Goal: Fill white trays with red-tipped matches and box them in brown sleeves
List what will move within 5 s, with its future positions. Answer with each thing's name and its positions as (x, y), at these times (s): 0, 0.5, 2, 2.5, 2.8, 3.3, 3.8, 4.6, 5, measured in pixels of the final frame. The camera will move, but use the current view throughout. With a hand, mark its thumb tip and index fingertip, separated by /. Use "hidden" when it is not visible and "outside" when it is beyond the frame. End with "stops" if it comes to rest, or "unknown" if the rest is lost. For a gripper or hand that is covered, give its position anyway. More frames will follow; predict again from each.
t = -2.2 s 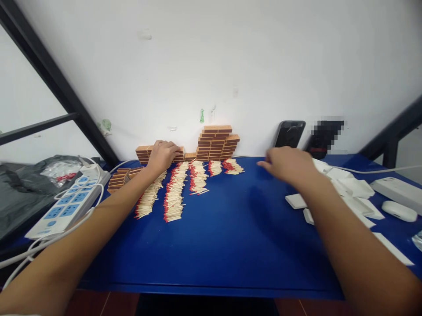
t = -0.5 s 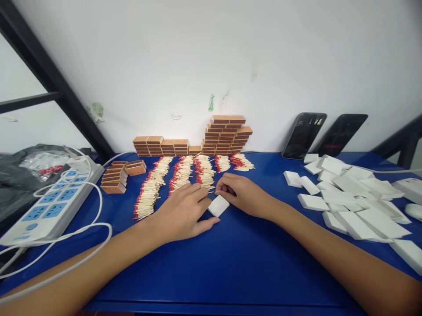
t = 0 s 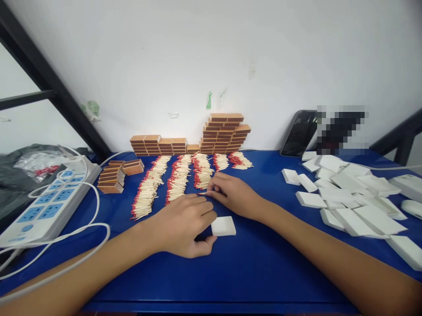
white matchbox tray: (224, 226) (220, 219) (209, 197) (211, 202) (218, 215) (219, 218) (217, 213) (213, 206) (214, 209)
small bunch of red-tipped matches: (205, 193) (207, 190) (212, 192) (212, 206) (219, 221) (220, 224) (217, 218) (213, 212) (214, 215)
left hand: (213, 234)/(209, 226) (211, 227)/(207, 219) (202, 205)/(197, 198) (204, 209)/(200, 202) (210, 223)/(205, 214) (211, 224)/(207, 215) (209, 220)/(205, 211) (206, 215)/(202, 206) (206, 217)/(202, 208)
right hand: (209, 192)/(211, 194) (212, 189)/(214, 190) (218, 188)/(222, 191) (215, 192)/(218, 195) (213, 191)/(209, 188) (213, 190)/(216, 192) (216, 189)/(219, 193) (219, 190)/(222, 191) (216, 194)/(220, 195)

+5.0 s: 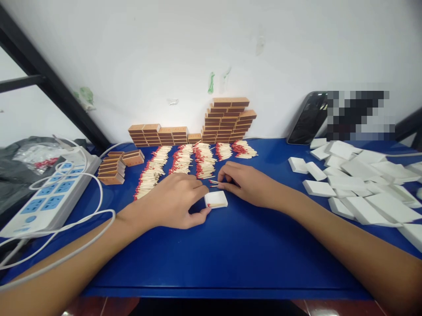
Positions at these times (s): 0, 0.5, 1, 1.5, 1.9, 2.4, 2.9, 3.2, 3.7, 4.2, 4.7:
small bunch of red-tipped matches: (214, 183) (216, 180) (212, 193) hidden hidden hidden hidden hidden hidden hidden hidden
right hand: (219, 185)/(223, 185) (223, 178)/(226, 181) (217, 188)/(217, 190) (216, 184)/(208, 180) (215, 184)/(213, 185) (221, 181)/(225, 183) (223, 182)/(229, 185) (221, 182)/(225, 185) (221, 183)/(226, 186) (222, 188)/(226, 192) (220, 179)/(227, 181)

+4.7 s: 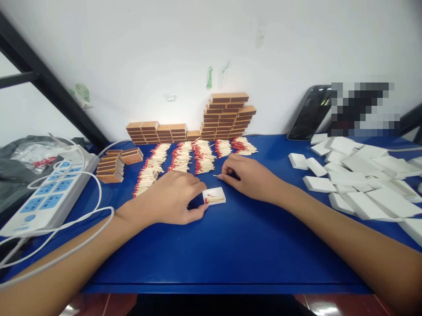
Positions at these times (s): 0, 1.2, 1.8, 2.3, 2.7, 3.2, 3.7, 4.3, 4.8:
white matchbox tray: (214, 196) (215, 196) (210, 184) (212, 186) (211, 188) (217, 196) stops
small bunch of red-tipped matches: hidden (218, 168) (214, 180) (213, 183) hidden hidden hidden hidden hidden
small bunch of red-tipped matches: hidden hidden hidden hidden hidden (218, 179) (214, 183) (207, 178) (212, 176)
left hand: (205, 203)/(203, 196) (205, 202)/(204, 194) (203, 192)/(197, 186) (203, 193)/(198, 186) (203, 194)/(198, 187) (206, 202)/(204, 193) stops
right hand: (220, 175)/(226, 178) (225, 168)/(228, 173) (221, 181)/(226, 184) (221, 186)/(222, 186) (220, 186)/(219, 189) (223, 176)/(221, 178) (218, 179)/(223, 183) (213, 177)/(214, 178) (217, 174)/(220, 176)

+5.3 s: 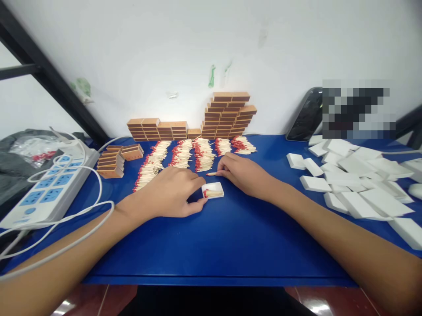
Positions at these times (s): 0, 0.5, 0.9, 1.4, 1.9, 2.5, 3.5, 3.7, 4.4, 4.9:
white matchbox tray: (213, 190) (210, 188) (213, 192) (213, 193) (214, 195) (210, 187) (209, 182) (208, 181) (209, 184) (208, 187)
small bunch of red-tipped matches: (212, 174) (209, 188) hidden hidden hidden hidden hidden hidden hidden hidden
small bunch of red-tipped matches: hidden hidden hidden hidden (205, 175) (212, 171) (215, 169) (213, 173) (211, 181) hidden
left hand: (203, 197)/(200, 189) (202, 194)/(195, 190) (203, 199)/(199, 193) (203, 199)/(198, 193) (203, 200)/(198, 194) (202, 194)/(196, 190) (200, 188)/(197, 180) (200, 188)/(197, 180) (201, 190)/(198, 182) (203, 192)/(197, 189)
right hand: (218, 171)/(221, 173) (214, 184)/(218, 188) (213, 174)/(207, 173) (212, 174)/(204, 172) (213, 174)/(213, 176) (221, 168)/(222, 171) (224, 165)/(226, 169) (223, 168)/(224, 173) (218, 178)/(220, 180) (210, 186)/(212, 188)

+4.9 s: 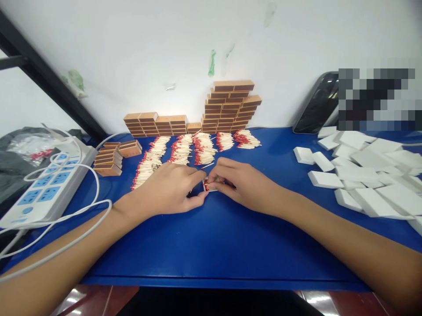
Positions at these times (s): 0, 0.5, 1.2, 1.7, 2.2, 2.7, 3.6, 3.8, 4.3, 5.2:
white matchbox tray: (209, 184) (202, 163) (195, 148) (197, 150) (197, 153) (198, 152) (197, 152) (199, 154) stops
small bunch of red-tipped matches: hidden hidden hidden (212, 177) (205, 173) (203, 172) (212, 177) stops
left hand: (204, 190)/(197, 187) (194, 172)/(186, 165) (188, 157)/(180, 149) (190, 161)/(183, 152) (190, 161)/(184, 152) (190, 162)/(183, 153) (190, 162)/(183, 156) (191, 162)/(182, 157) stops
right hand: (211, 184)/(213, 186) (209, 187)/(202, 189) (208, 185)/(211, 183) (217, 175)/(221, 176) (213, 171)/(213, 170) (211, 171)/(209, 170) (209, 168)/(210, 171) (210, 167)/(212, 171) (214, 169)/(214, 172) (217, 169)/(216, 171)

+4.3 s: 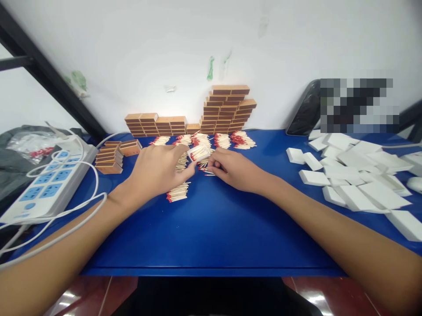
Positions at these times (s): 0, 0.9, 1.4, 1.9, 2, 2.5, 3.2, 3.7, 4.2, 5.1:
white matchbox tray: (198, 154) (199, 155) (199, 155) (199, 154) (199, 155) (199, 155) (203, 165) (208, 171) (205, 171) (199, 156)
left hand: (191, 162)/(181, 157) (192, 163)/(182, 158) (193, 163)/(182, 159) (191, 163)/(181, 158) (191, 163)/(181, 158) (192, 163)/(182, 158) (196, 174)/(190, 164) (200, 178)/(197, 168) (195, 175)/(192, 166) (190, 164)/(182, 157)
right hand: (212, 167)/(211, 170) (214, 168)/(213, 170) (215, 168)/(210, 169) (214, 168)/(207, 168) (214, 168)/(207, 168) (212, 175)/(215, 175) (218, 165)/(221, 167) (216, 170)/(216, 171) (216, 165)/(214, 166) (212, 167)/(211, 167)

